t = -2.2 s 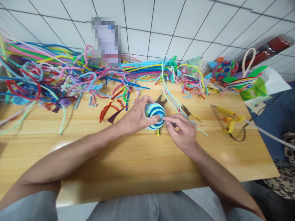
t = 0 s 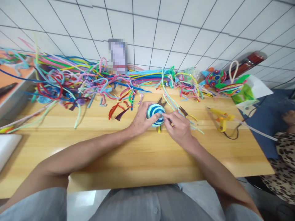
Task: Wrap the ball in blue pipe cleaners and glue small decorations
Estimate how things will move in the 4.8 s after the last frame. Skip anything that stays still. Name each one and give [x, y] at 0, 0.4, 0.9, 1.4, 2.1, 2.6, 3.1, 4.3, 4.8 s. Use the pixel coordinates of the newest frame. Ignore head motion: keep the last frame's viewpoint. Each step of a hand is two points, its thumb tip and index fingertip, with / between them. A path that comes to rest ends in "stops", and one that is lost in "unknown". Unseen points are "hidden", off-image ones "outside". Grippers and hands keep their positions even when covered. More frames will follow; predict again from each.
light blue pipe cleaner: [163, 115] [161, 116] [160, 117] [160, 117] [160, 118] [162, 120] [163, 120] [162, 119] [170, 121]
left hand: [158, 114]/[155, 106] [156, 118]/[156, 108] [155, 118]/[158, 116] [156, 118]/[158, 116] [153, 119]/[158, 116] stops
right hand: [166, 117]/[160, 116] [163, 118]/[158, 118] [162, 119]/[157, 116] [163, 120]/[158, 118] [162, 120]/[157, 119] [160, 121]/[158, 119] [160, 120]/[159, 119] [160, 121]/[159, 118] [183, 121]/[184, 117]

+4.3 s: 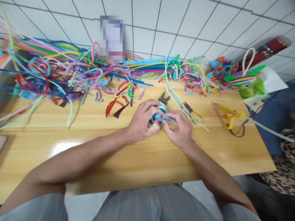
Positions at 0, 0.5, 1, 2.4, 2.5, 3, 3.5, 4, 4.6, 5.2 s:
yellow hot glue gun: [230, 114] [230, 114] [232, 114] [188, 113] [188, 113] stops
light blue pipe cleaner: [167, 118] [176, 120] stops
right hand: [164, 120]/[164, 117] [191, 120]/[192, 115] [221, 118]/[226, 121] [186, 121]/[186, 122] [185, 121]/[186, 122] [187, 120]/[187, 122] [186, 120]/[187, 121] [187, 119]/[188, 122] [186, 119]/[189, 123] [187, 119]/[191, 122]

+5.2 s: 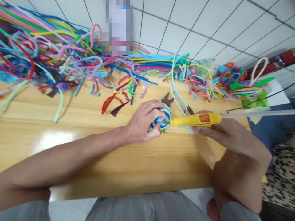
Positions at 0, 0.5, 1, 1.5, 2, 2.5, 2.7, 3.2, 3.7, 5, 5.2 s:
yellow hot glue gun: [200, 120] [246, 118] [247, 125] [248, 134] stops
light blue pipe cleaner: [182, 128] [183, 125] [182, 125] [180, 123] [174, 120] [174, 122] [174, 122] [173, 120] [173, 119] [165, 119] [165, 119]
left hand: [159, 124]/[166, 120] [158, 123]/[164, 119] [158, 122]/[164, 118] [159, 122]/[165, 118] [159, 122]/[164, 117] [160, 121]/[165, 116] [160, 120]/[164, 116] [160, 120]/[163, 117] [159, 117]/[161, 117] [157, 119]/[162, 116] [157, 120]/[163, 118]
right hand: [195, 128]/[195, 130] [229, 123]/[228, 122] unknown

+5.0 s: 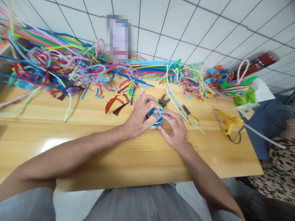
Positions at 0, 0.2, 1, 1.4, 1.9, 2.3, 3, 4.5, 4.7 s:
right hand: [159, 126]/[160, 115] [158, 126]/[160, 115] [168, 122]/[162, 118] [165, 122]/[160, 118] [166, 123]/[159, 116] [166, 124]/[159, 116] [166, 123]/[159, 116] [166, 122]/[163, 120] [166, 122]/[162, 121]

